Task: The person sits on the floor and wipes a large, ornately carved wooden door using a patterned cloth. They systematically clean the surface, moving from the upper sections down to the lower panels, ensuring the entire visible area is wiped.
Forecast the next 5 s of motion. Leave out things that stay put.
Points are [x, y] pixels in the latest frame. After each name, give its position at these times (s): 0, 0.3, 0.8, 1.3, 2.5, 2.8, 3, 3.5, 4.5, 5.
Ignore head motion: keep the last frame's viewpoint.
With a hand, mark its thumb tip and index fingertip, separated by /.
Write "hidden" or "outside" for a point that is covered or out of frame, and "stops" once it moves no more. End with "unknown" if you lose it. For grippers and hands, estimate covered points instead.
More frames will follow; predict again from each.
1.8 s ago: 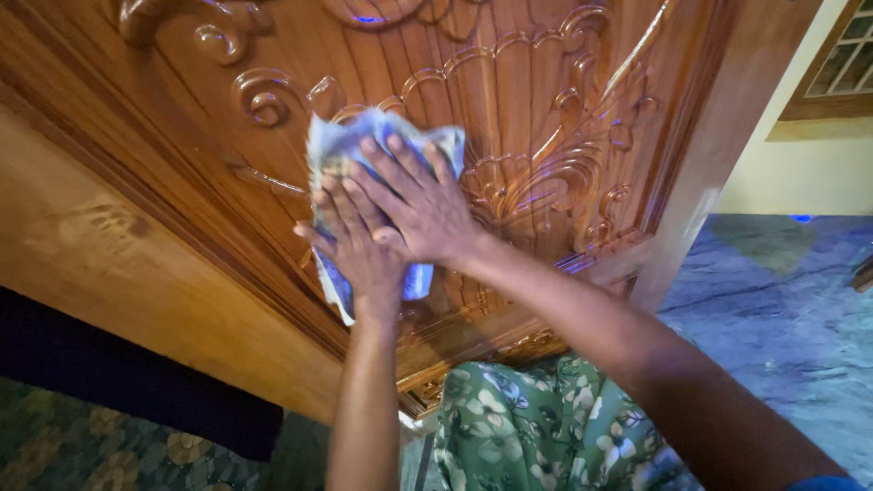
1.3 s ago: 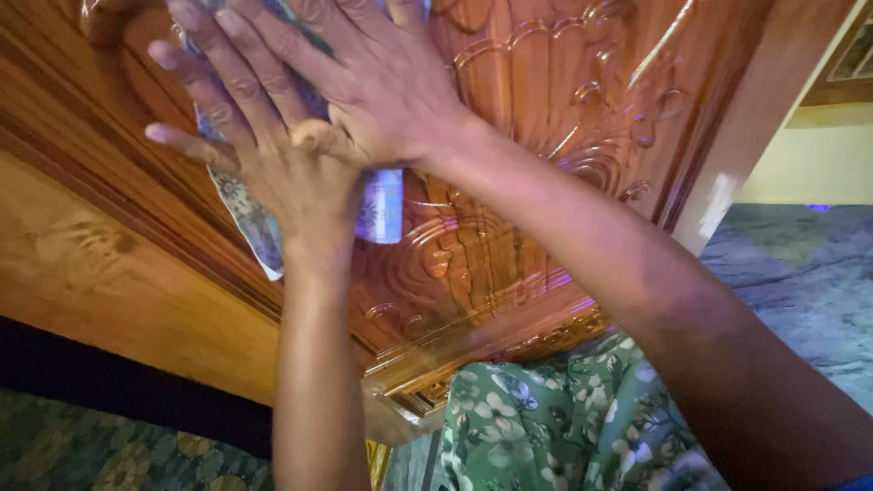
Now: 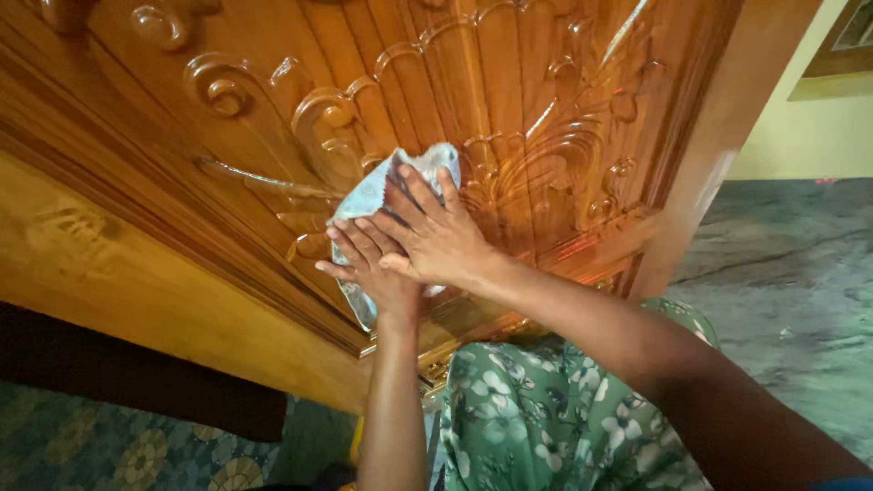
blue patterned cloth: [393, 229] [403, 252] [432, 291] [442, 299] [429, 337] [412, 357] [412, 364] [460, 335] [635, 265] [573, 298]
left hand: [402, 227]/[358, 221] [421, 250]/[378, 248] [452, 294]/[418, 279] [457, 310]/[432, 292] [434, 327]/[421, 328] [420, 341]/[410, 341] [423, 348]/[410, 345] [462, 353]/[440, 340] [486, 337]/[478, 313] [552, 369]/[551, 351]
right hand: [384, 264]/[373, 213] [400, 284]/[394, 244] [431, 319]/[433, 283] [442, 331]/[443, 296] [398, 370]/[399, 344] [388, 383]/[382, 362] [391, 397]/[384, 363] [472, 362]/[467, 341] [627, 269]/[649, 250] [583, 303]/[590, 284]

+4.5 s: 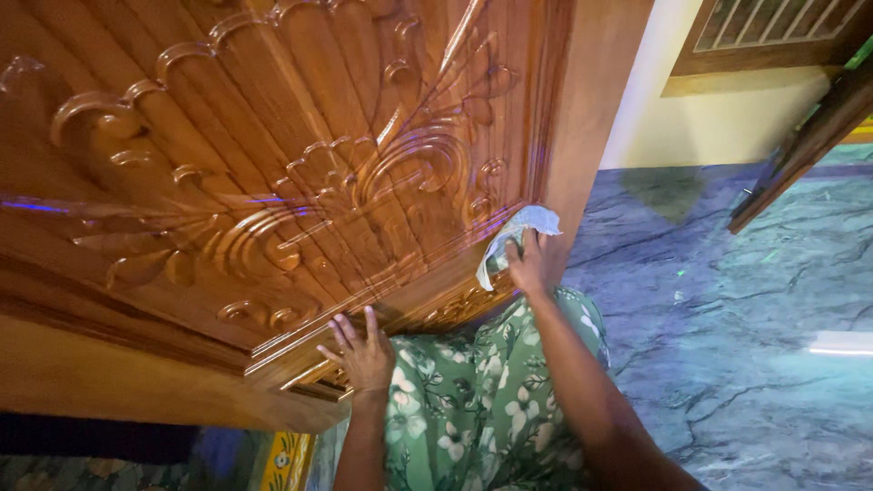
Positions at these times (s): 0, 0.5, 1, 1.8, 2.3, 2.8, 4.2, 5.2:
blue patterned cloth: [516, 240] [457, 280] [448, 330] [312, 410] [473, 373] [438, 385] [589, 233] [298, 74]
left hand: [380, 330]/[367, 307] [441, 353]/[440, 335] [437, 355]/[439, 348] [334, 372]/[303, 342] [397, 375]/[385, 341] [389, 374]/[424, 341] [421, 295]/[422, 277] outside
right hand: [509, 244]/[526, 224] [467, 283]/[473, 263] [449, 366]/[438, 344] [452, 370]/[439, 350] [493, 331]/[450, 319] [469, 340]/[440, 302] [621, 231]/[623, 177] [402, 40]/[407, 36]

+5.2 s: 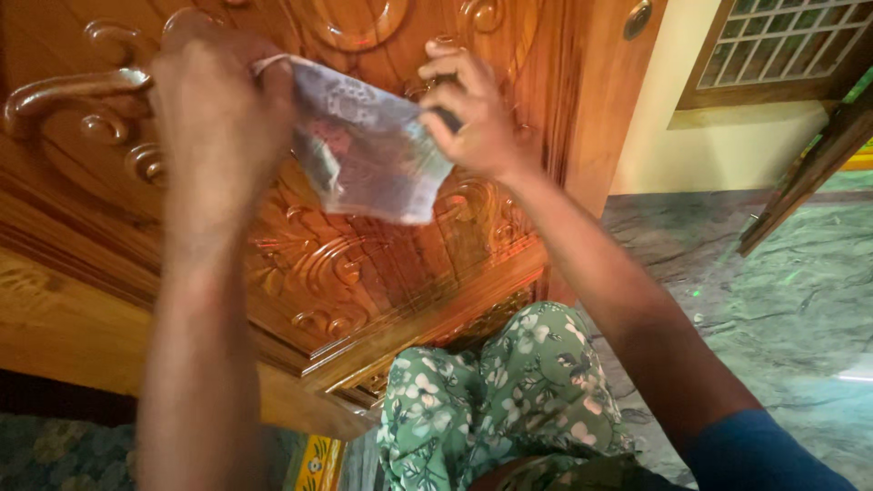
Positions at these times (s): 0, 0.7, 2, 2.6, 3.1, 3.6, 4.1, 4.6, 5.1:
blue patterned cloth: [366, 143] [399, 133] [401, 52] [380, 57] [365, 61] [340, 63] [350, 41] outside outside
left hand: [273, 62]/[273, 54] [388, 165]/[379, 126] [263, 19]/outside unknown
right hand: [428, 112]/[432, 109] [332, 73]/[335, 56] unknown

